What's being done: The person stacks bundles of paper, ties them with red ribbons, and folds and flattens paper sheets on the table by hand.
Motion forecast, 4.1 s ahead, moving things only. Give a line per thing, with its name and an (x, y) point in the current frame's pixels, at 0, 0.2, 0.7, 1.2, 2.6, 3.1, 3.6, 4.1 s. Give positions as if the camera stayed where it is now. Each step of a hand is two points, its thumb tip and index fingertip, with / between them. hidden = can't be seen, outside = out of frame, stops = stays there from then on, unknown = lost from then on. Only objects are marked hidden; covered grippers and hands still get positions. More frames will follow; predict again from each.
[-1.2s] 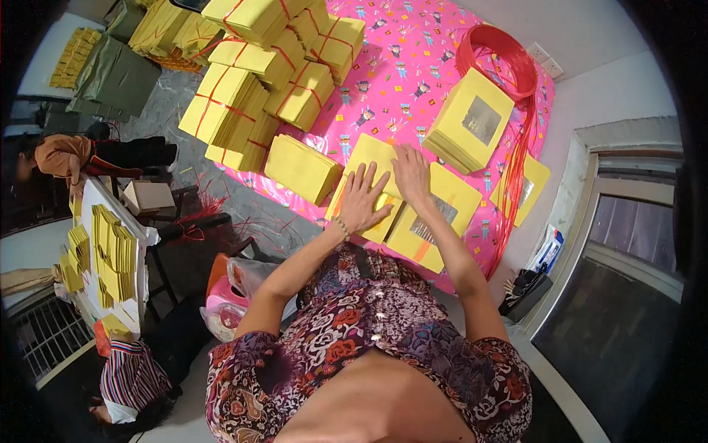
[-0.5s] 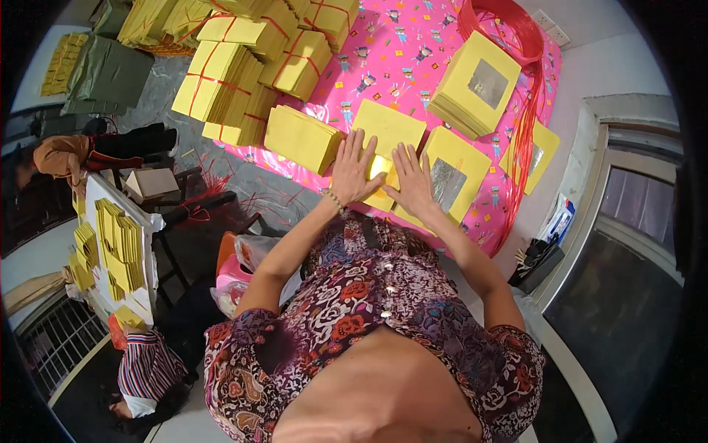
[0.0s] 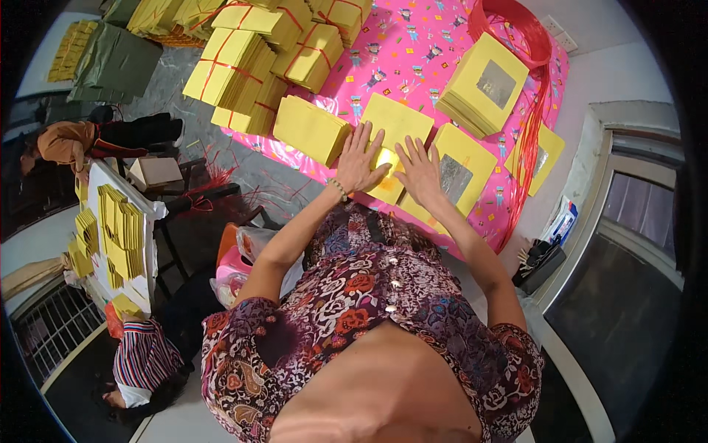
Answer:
yellow paper sheet: (395, 126) (395, 125) (394, 122) (322, 124) (313, 131) (315, 130) (310, 125) (310, 125)
left hand: (389, 165)/(380, 129) (384, 161)/(372, 135) (391, 131)/(387, 133) (318, 135)/(316, 130) (347, 150)/(315, 120) (344, 146)/(311, 117) (334, 150)/(320, 129) (350, 176)/(341, 155)
right hand: (397, 174)/(399, 145) (404, 161)/(401, 142) (409, 153)/(408, 139) (357, 114)/(362, 100) (343, 127)/(347, 115) (385, 188)/(385, 168) (381, 188)/(384, 177) (387, 170)/(391, 170)

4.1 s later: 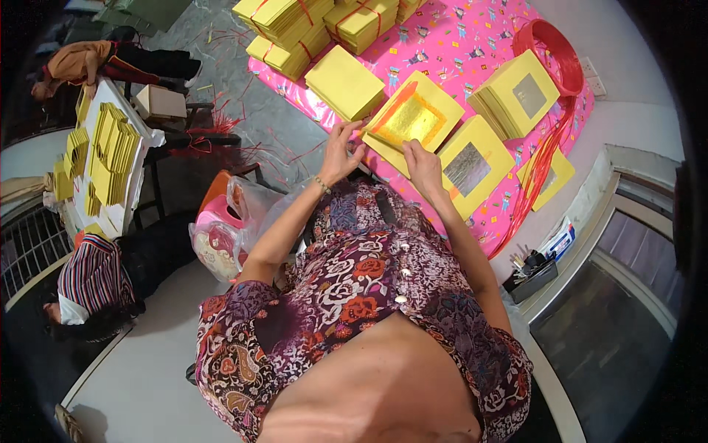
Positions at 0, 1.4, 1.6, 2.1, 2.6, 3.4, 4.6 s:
left hand: (365, 146)/(361, 122) (382, 141)/(369, 117) (384, 143)/(371, 111) (411, 148)/(417, 121) (423, 151)/(429, 117) (424, 153)/(429, 119) (405, 152)/(411, 116)
right hand: (405, 148)/(408, 149) (410, 147)/(410, 150) (412, 145)/(412, 149) (440, 111)/(440, 117) (442, 97)/(449, 98) (432, 109)/(438, 95) (397, 165)/(415, 131)

